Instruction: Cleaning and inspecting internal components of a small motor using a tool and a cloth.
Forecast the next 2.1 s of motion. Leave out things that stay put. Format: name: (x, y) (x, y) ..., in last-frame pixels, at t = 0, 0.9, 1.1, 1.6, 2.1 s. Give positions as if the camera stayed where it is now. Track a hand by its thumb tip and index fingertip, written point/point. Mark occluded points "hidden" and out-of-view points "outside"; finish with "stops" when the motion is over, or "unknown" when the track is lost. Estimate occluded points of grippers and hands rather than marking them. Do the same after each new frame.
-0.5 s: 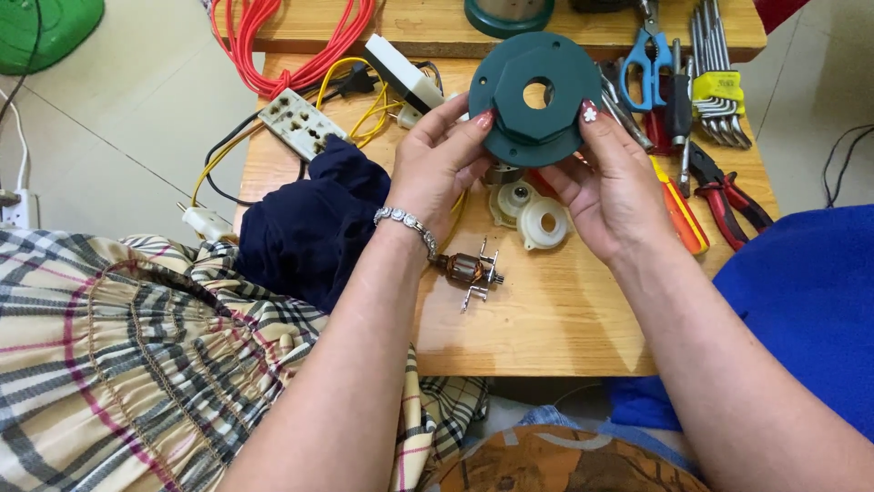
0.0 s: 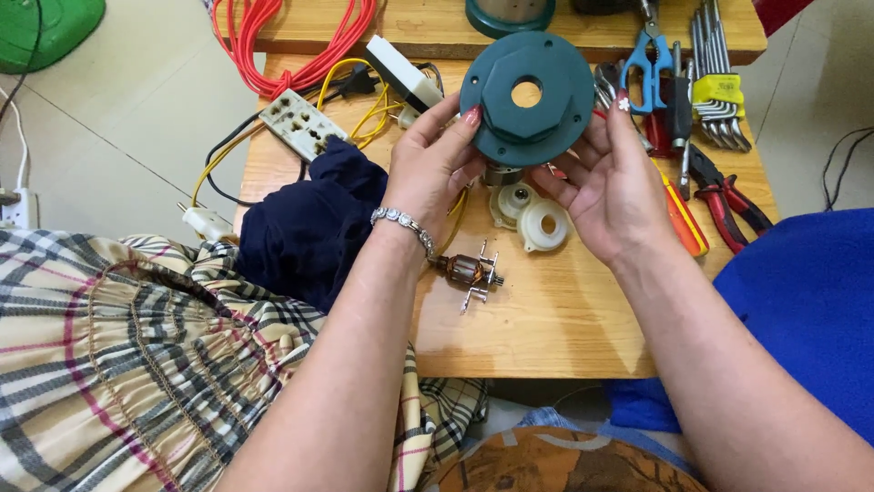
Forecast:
right hand: (623, 108)/(560, 109) (616, 109)/(555, 113) (603, 118)/(559, 119) (597, 121)/(559, 122) (595, 114)/(558, 127)

